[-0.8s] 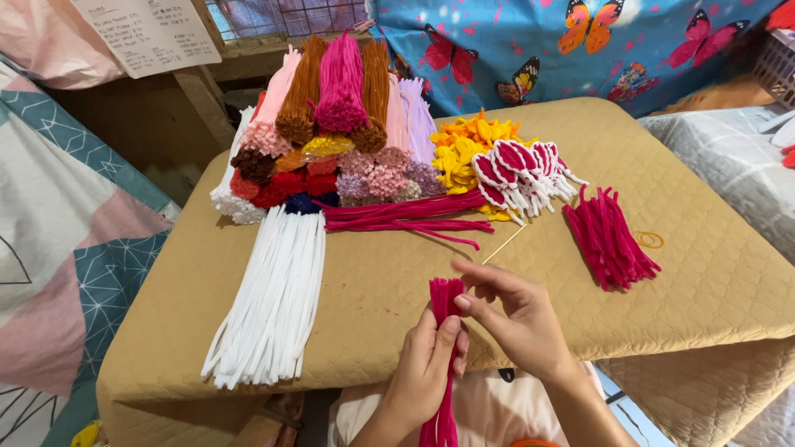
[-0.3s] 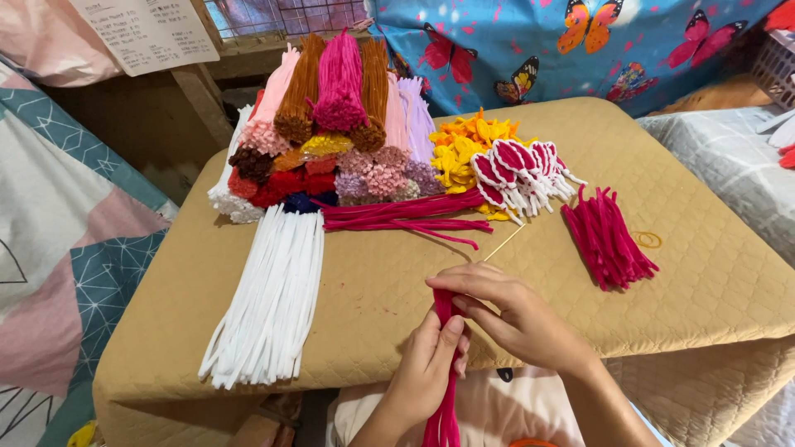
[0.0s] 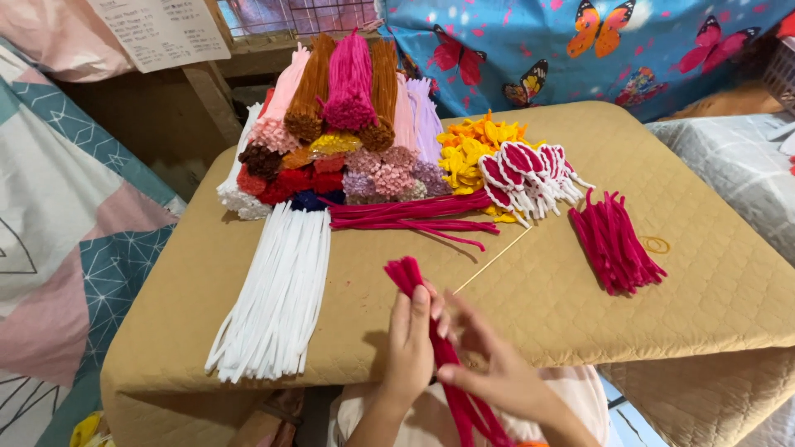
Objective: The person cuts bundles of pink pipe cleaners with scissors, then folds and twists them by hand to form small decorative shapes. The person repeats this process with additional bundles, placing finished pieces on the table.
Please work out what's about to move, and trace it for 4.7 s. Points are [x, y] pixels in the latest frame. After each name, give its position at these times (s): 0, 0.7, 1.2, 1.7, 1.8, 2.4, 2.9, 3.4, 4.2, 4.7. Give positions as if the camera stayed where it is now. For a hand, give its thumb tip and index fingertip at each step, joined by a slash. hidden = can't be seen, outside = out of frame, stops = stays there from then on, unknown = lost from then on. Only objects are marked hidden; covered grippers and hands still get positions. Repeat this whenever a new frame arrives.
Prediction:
bundle of long dark pink pipe cleaners: [446, 358] [451, 359] [441, 356] [443, 351] [443, 351] [471, 356] [462, 356] [441, 351] [453, 340] [472, 368]
single short dark pink pipe cleaner: hidden hidden hidden [619, 208] [606, 200] [436, 317] hidden hidden hidden hidden
left hand: [422, 292]/[438, 300] [400, 294]/[418, 299] [393, 299]/[411, 298] [401, 301]/[422, 296] [403, 301]/[425, 294] [427, 313]/[449, 303] [425, 314]/[443, 309] [394, 298]/[412, 301] [359, 301]/[357, 274] [457, 393]/[440, 392]
right hand: [438, 368]/[445, 292] [473, 399]/[484, 413] [538, 316]/[526, 303] [616, 213]/[619, 229] [607, 218]/[603, 224] [450, 353]/[450, 337] [445, 349]/[441, 333] [446, 359]/[432, 362] [455, 351]/[451, 367] [456, 378]/[480, 382]

